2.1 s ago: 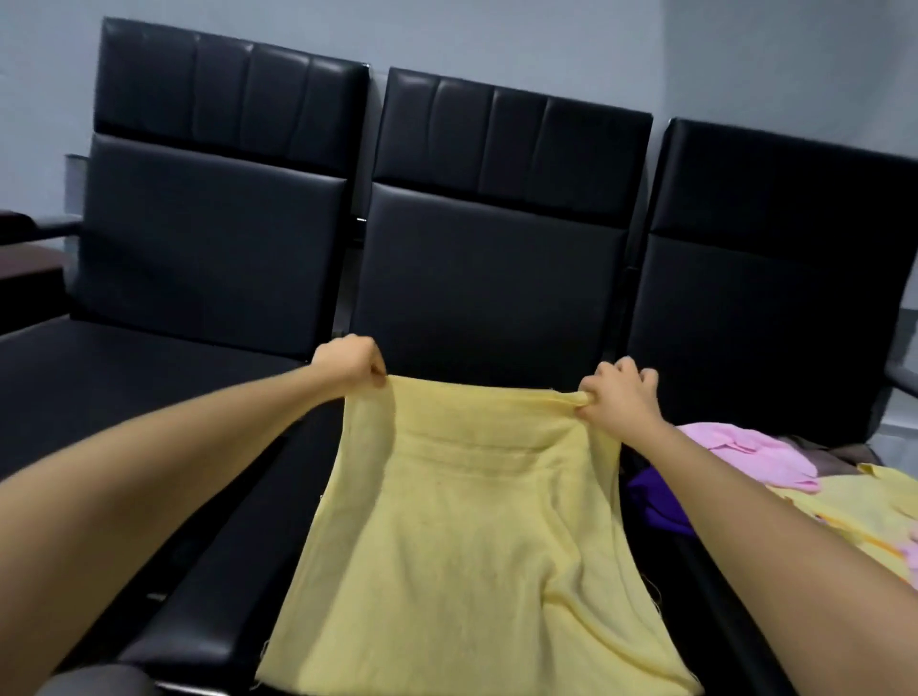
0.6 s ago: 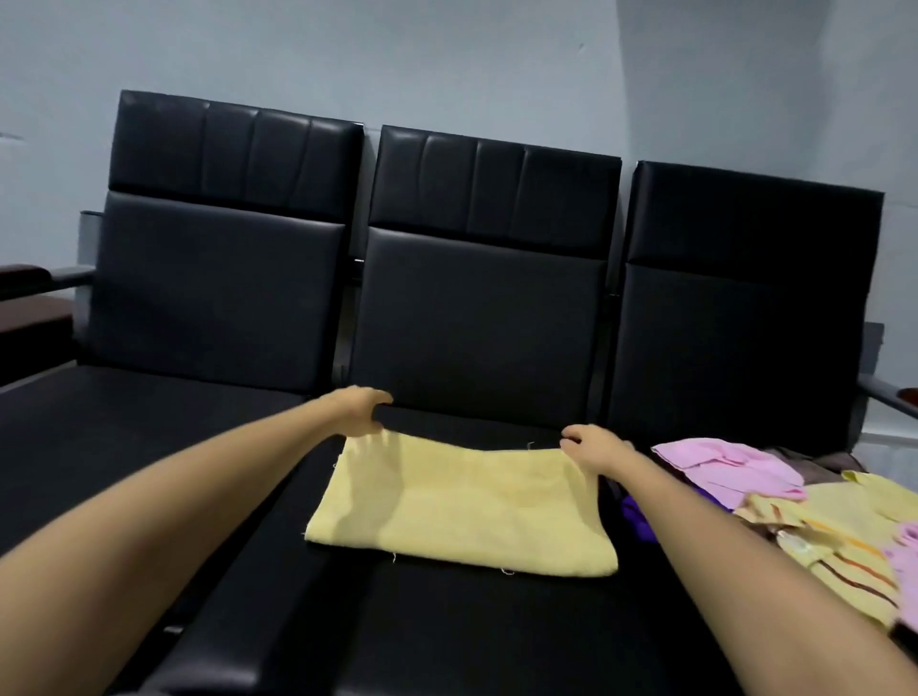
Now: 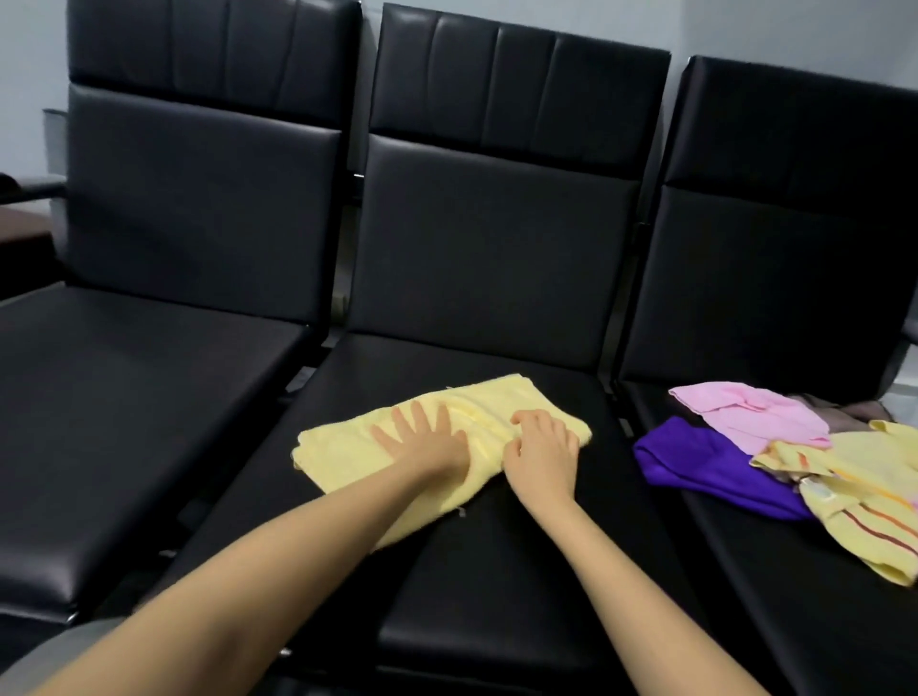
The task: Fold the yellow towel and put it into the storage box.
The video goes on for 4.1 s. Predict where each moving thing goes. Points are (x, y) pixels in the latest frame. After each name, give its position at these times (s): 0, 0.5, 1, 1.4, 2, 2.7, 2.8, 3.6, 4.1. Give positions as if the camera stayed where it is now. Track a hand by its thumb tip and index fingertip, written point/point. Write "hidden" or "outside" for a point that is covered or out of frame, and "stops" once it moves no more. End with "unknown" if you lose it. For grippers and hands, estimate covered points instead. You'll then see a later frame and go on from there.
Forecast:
plain yellow towel: (438, 452) (459, 508) (486, 438) (478, 405) (482, 447) (489, 473) (489, 472) (496, 467) (532, 459)
left hand: (466, 437)/(443, 415) (428, 436)/(422, 443) (435, 361)/(443, 359) (428, 429)/(421, 424) (439, 437)/(430, 441) (438, 436)/(423, 445) (436, 423)/(420, 427) (460, 428)/(443, 421) (504, 409)/(501, 420)
right hand: (520, 435)/(518, 412) (546, 487)/(548, 492) (555, 372)/(551, 364) (535, 449)/(534, 447) (529, 446)/(538, 451) (539, 428)/(553, 435) (541, 429)/(545, 440) (544, 440)/(557, 439) (564, 420)/(567, 422)

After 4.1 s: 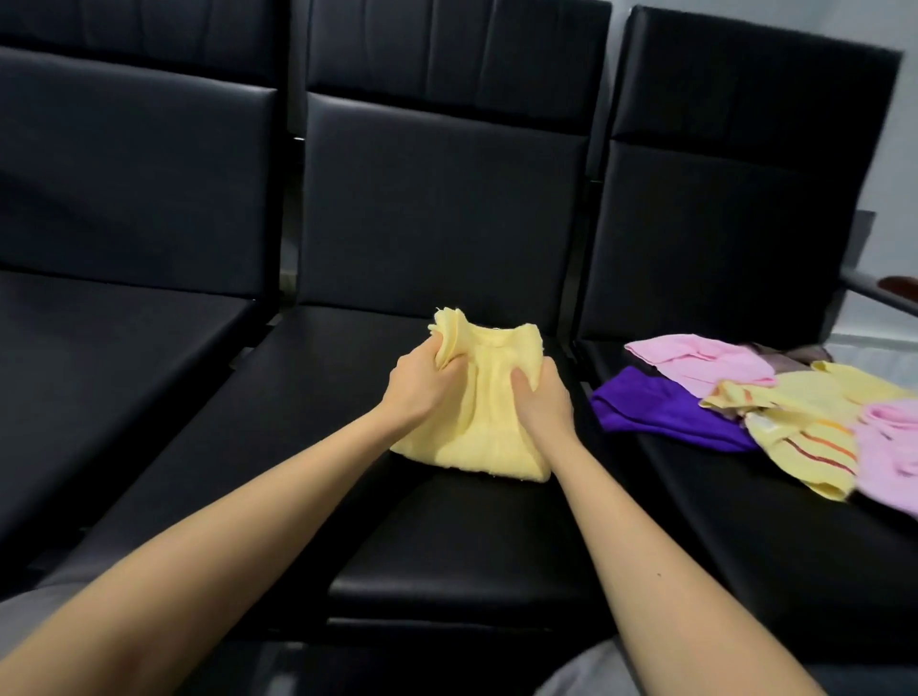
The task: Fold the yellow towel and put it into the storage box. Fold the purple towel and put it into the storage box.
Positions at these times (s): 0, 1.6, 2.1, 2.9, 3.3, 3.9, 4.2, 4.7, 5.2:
plain yellow towel: (482, 399) outside outside hidden hidden hidden hidden hidden hidden
purple towel: (663, 410) (663, 410) (663, 410) (659, 408) (666, 421) (698, 416) (565, 347) (401, 375) (395, 381)
left hand: (458, 358)/(456, 369) outside outside (717, 446)/(697, 402) (728, 456)/(717, 441) (690, 397)/(684, 371) (537, 307)/(555, 251) (419, 429)/(420, 407) (372, 368)/(395, 360)
right hand: (521, 367)/(524, 370) outside outside (738, 466)/(749, 429) (759, 464)/(760, 423) (749, 399)/(767, 393) (632, 348)/(622, 306) (477, 419)/(471, 407) (499, 425)/(493, 406)

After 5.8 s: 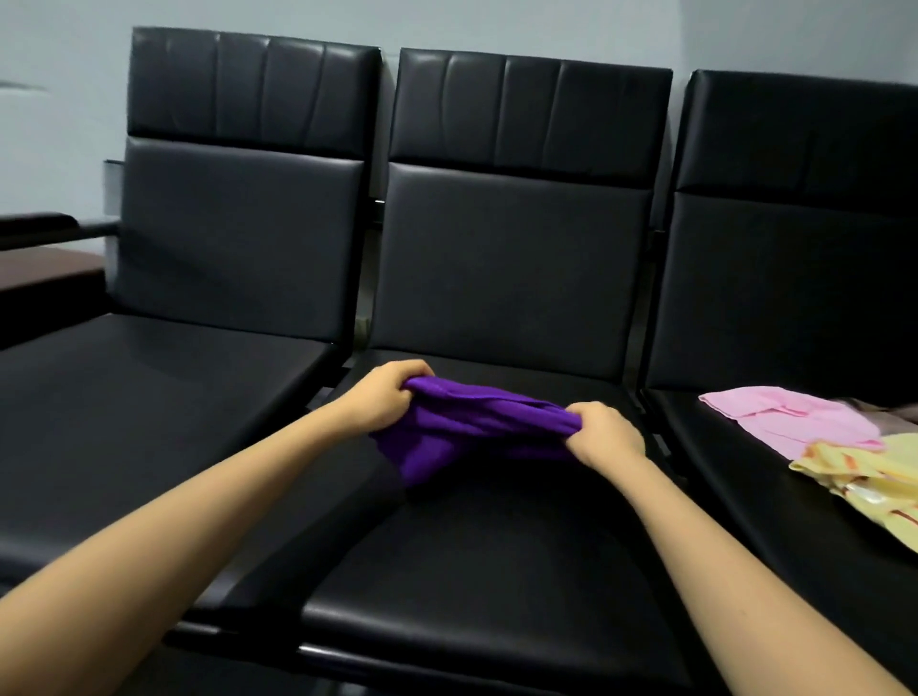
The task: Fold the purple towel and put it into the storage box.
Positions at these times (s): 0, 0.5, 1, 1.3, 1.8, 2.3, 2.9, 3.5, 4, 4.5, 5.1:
purple towel: (466, 423) (484, 403) (487, 336) (484, 369) (459, 457) (454, 467) (452, 434) (469, 467) (470, 470) (503, 333) (474, 438)
left hand: (402, 388)/(429, 387) (393, 359)/(406, 352) (366, 302)/(380, 280) (369, 375)/(379, 364) (350, 459)/(369, 450) (347, 437)/(354, 432) (423, 389)/(425, 366) (428, 411)/(418, 418) (424, 420)/(420, 416) (444, 335)/(435, 336) (431, 434)/(398, 451)
right hand: (573, 435)/(562, 425) (574, 362)/(565, 357) (609, 315)/(597, 281) (565, 393)/(554, 382) (541, 477)/(552, 467) (559, 466)/(557, 454) (513, 377)/(521, 354) (521, 436)/(520, 451) (540, 437)/(546, 440) (562, 361)/(562, 355) (524, 429)/(536, 441)

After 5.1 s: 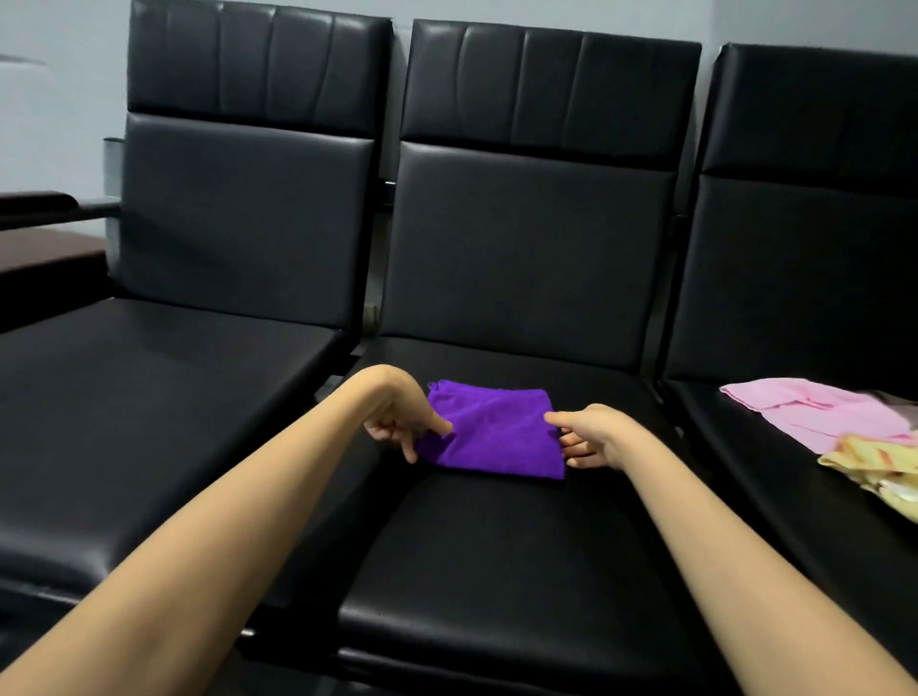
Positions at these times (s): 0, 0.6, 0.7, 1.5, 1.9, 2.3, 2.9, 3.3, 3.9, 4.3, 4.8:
purple towel: (493, 429) (497, 438) (496, 440) (505, 427) (542, 434) (763, 472) outside outside outside hidden hidden
left hand: (448, 424)/(415, 442) (448, 409)/(437, 401) (455, 398)/(446, 396) (462, 407)/(440, 398) (507, 382)/(492, 391) (701, 392)/(672, 399) outside outside outside outside outside
right hand: (545, 420)/(557, 433) (534, 418)/(537, 413) (530, 409)/(537, 408) (521, 426)/(554, 428) (580, 422)/(588, 423) (793, 461)/(794, 444) outside outside outside outside outside

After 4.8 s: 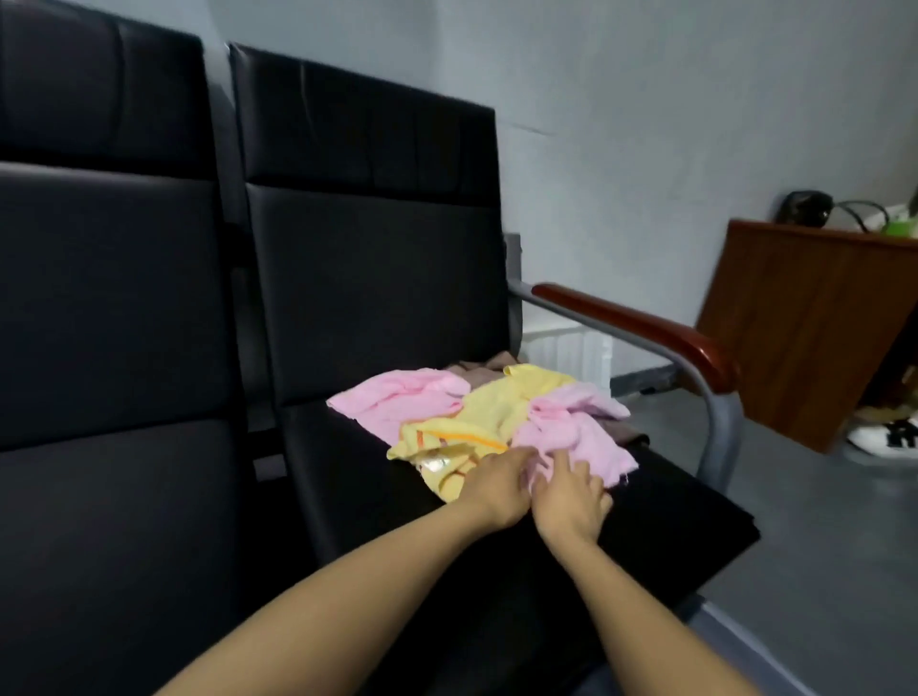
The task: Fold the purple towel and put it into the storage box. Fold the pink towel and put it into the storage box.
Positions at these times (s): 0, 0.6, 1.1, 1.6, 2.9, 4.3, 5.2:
light pink towel: (574, 435) (552, 470) (498, 448) (103, 395) (39, 581) outside outside
left hand: (533, 485)/(534, 454) (524, 449)/(511, 408) (462, 384)/(466, 402) outside outside outside outside
right hand: (541, 473)/(560, 453) (544, 388)/(539, 398) (465, 405)/(457, 389) (67, 385)/(142, 358) outside outside outside

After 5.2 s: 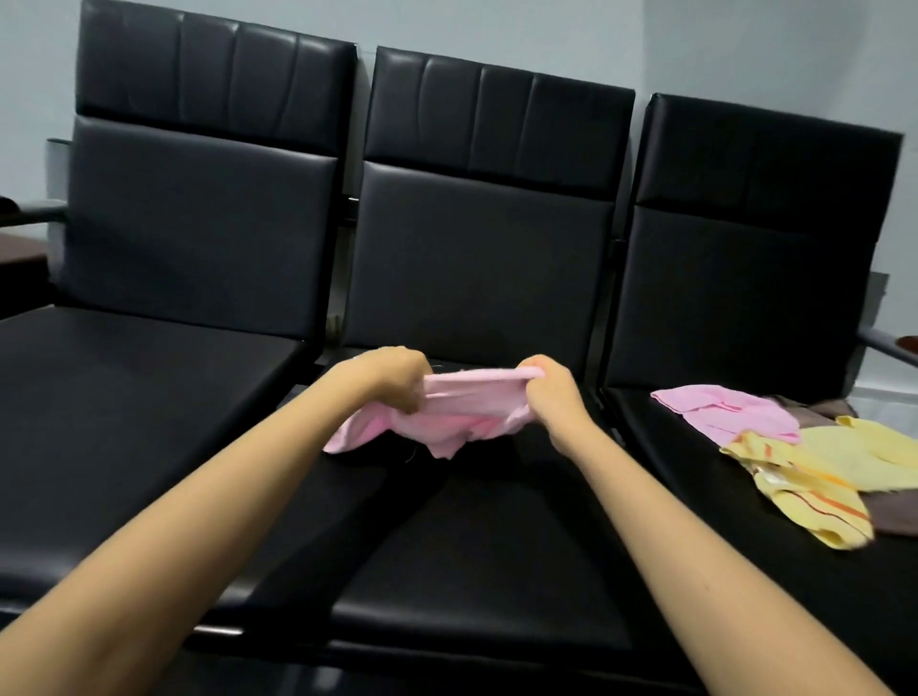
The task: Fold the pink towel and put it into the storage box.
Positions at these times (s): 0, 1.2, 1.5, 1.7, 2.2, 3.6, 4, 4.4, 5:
light pink towel: (452, 408) (478, 444) (467, 463) (475, 437) (497, 201) (499, 486) (485, 490) (486, 508) (496, 506)
left hand: (414, 401)/(421, 396) (379, 438)/(379, 442) (383, 498)/(352, 481) (396, 430)/(385, 434) (418, 102)/(425, 90) (438, 374)/(431, 384) (422, 391)/(418, 390) (430, 409)/(418, 407) (427, 400)/(428, 388)
right hand: (529, 384)/(514, 378) (559, 424)/(566, 434) (546, 480)/(538, 469) (543, 404)/(539, 413) (631, 133)/(606, 118) (575, 375)/(579, 377) (536, 403)/(540, 394) (534, 413)/(546, 408) (573, 445)/(573, 449)

